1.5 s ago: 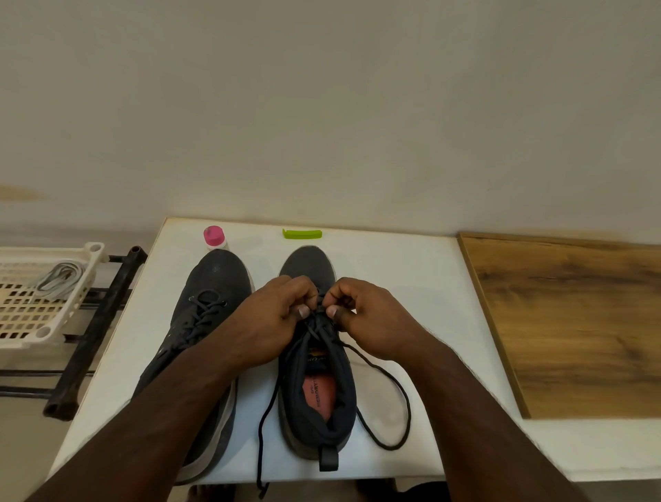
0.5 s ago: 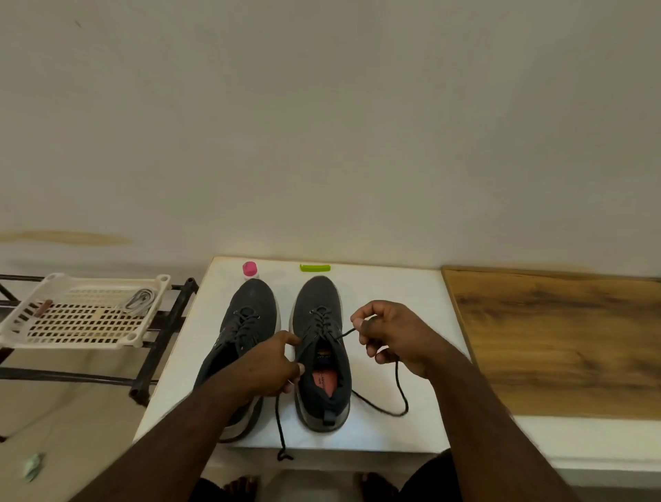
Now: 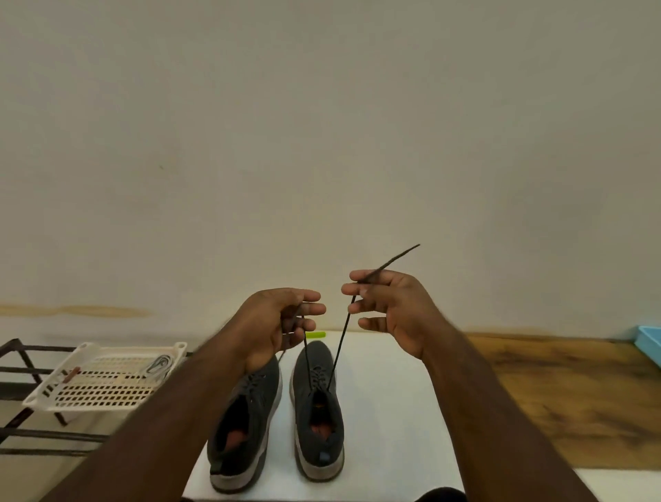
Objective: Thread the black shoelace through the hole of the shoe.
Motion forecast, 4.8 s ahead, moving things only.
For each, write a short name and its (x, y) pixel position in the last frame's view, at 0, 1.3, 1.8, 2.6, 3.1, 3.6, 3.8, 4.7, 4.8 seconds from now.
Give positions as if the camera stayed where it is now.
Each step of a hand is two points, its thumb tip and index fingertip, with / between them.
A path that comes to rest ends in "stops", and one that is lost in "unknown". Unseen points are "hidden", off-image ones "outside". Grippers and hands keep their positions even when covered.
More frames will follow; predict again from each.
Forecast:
black shoelace: (328, 367) (320, 313) (328, 387) (325, 387) (320, 387) stops
left hand: (297, 300)/(318, 298) (322, 235)/(334, 237) (274, 314)/(288, 307) (312, 387)/(321, 384) (311, 387)/(319, 382) stops
right hand: (361, 282)/(351, 278) (324, 250)/(331, 242) (377, 303)/(368, 297) (345, 371)/(339, 367) (328, 380)/(318, 374) (332, 374)/(327, 377) (324, 378)/(318, 377) stops

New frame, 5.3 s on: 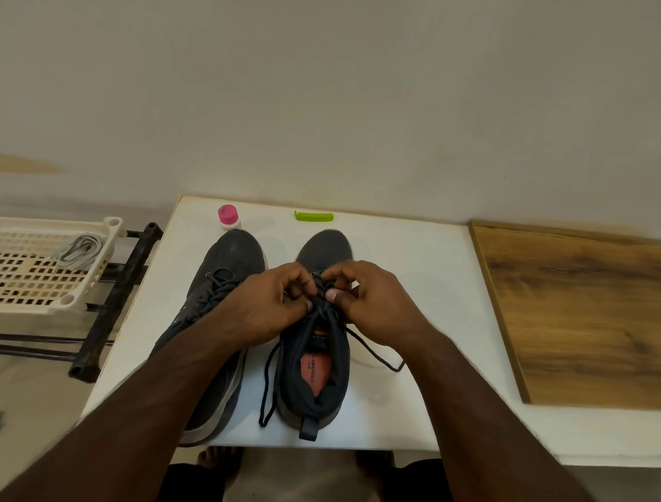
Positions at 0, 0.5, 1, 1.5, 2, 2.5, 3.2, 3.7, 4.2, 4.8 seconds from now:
left hand: (310, 301)/(315, 294) (311, 303)/(317, 295) (308, 287)/(319, 285) (299, 280)/(306, 284) (299, 277)/(305, 283) (298, 280)/(308, 285) (301, 288)/(311, 278) (306, 282)/(319, 278) (308, 282)/(316, 284) (310, 281)/(316, 285)
right hand: (332, 288)/(323, 285) (331, 289)/(326, 294) (345, 275)/(336, 281) (336, 288)/(324, 282) (332, 287)/(321, 283) (329, 281)/(315, 276) (335, 282)/(324, 283) (343, 284)/(338, 282) (334, 291)/(324, 289) (334, 290)/(320, 289)

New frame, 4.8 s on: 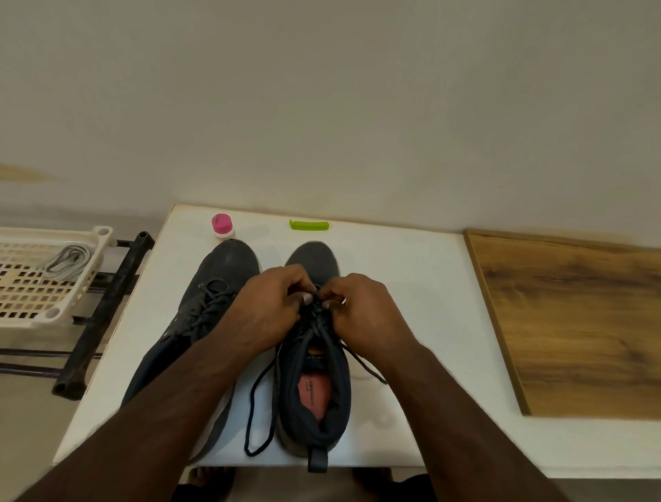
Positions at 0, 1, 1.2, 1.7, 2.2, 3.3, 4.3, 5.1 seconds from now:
left hand: (306, 292)/(312, 296) (301, 302)/(304, 292) (302, 302)/(304, 292) (304, 308)/(308, 303) (305, 308)/(309, 310) (303, 306)/(309, 308) (305, 298)/(310, 293) (304, 300)/(311, 297)

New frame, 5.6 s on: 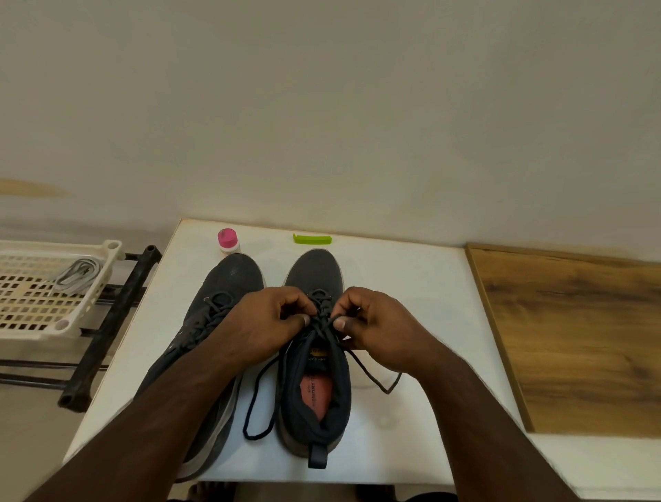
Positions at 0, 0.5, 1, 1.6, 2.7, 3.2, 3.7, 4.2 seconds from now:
black shoelace: (322, 321) (323, 324) (321, 329) (320, 332) (353, 376) (383, 396) (379, 244) (382, 237)
dark grey sneaker with red insole: (314, 355) (315, 356) (314, 355) (314, 356) (317, 370) stops
left hand: (308, 316)/(318, 314) (311, 314)/(307, 319) (290, 342)/(297, 337) (284, 348)/(286, 345) (250, 217)/(302, 212) (307, 69)/(350, 91) outside outside
right hand: (336, 320)/(333, 322) (338, 330)/(339, 323) (341, 353)/(344, 347) (347, 351)/(346, 351) (507, 231)/(460, 196) (499, 131)/(519, 88) (430, 29)/outside (433, 17)/outside

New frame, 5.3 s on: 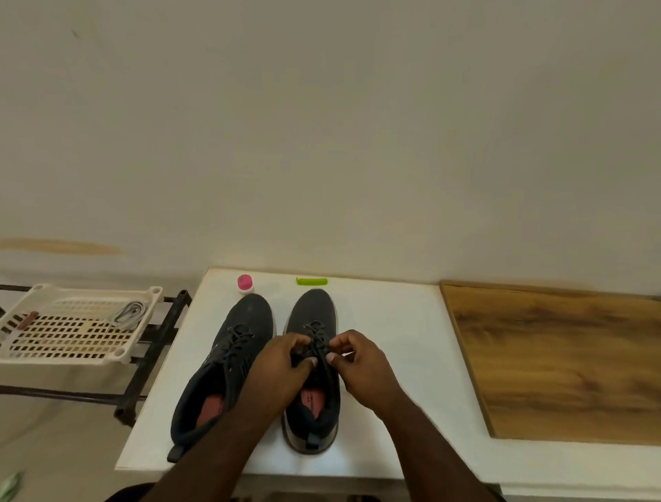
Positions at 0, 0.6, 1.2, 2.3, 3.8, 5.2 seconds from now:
left hand: (313, 360)/(312, 341) (303, 344)/(307, 344) (302, 330)/(310, 329) (310, 360)/(314, 342) (307, 327)/(317, 327) (304, 344)/(310, 340)
right hand: (333, 355)/(331, 349) (347, 345)/(341, 348) (329, 335)/(324, 331) (341, 361)/(325, 358) (332, 330)/(324, 333) (323, 339)/(316, 337)

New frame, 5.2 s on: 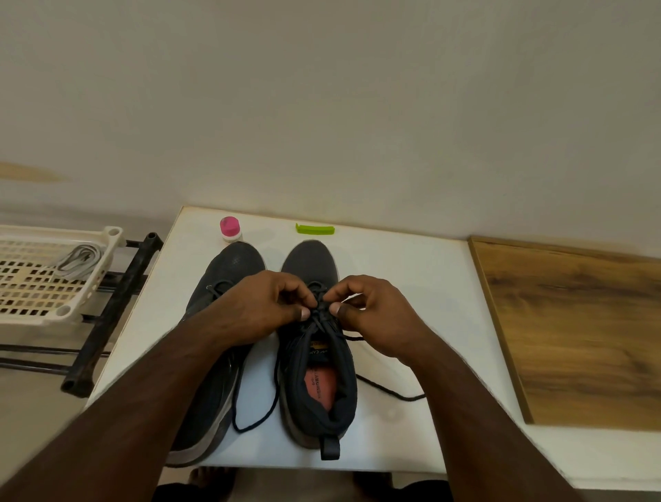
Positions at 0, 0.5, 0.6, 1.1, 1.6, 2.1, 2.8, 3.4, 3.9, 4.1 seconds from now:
left hand: (307, 311)/(315, 307) (302, 306)/(309, 306) (301, 300)/(312, 300) (300, 295)/(306, 297) (296, 286)/(307, 285) (299, 288)/(306, 289) (303, 289)/(312, 280) (297, 286)/(302, 288) (290, 284)/(299, 286) (295, 286)/(303, 287)
right hand: (333, 305)/(324, 303) (333, 302)/(323, 308) (334, 301)/(325, 308) (334, 300)/(326, 305) (332, 292)/(322, 282) (325, 291)/(315, 290) (338, 288)/(329, 292) (335, 292)/(330, 290) stops

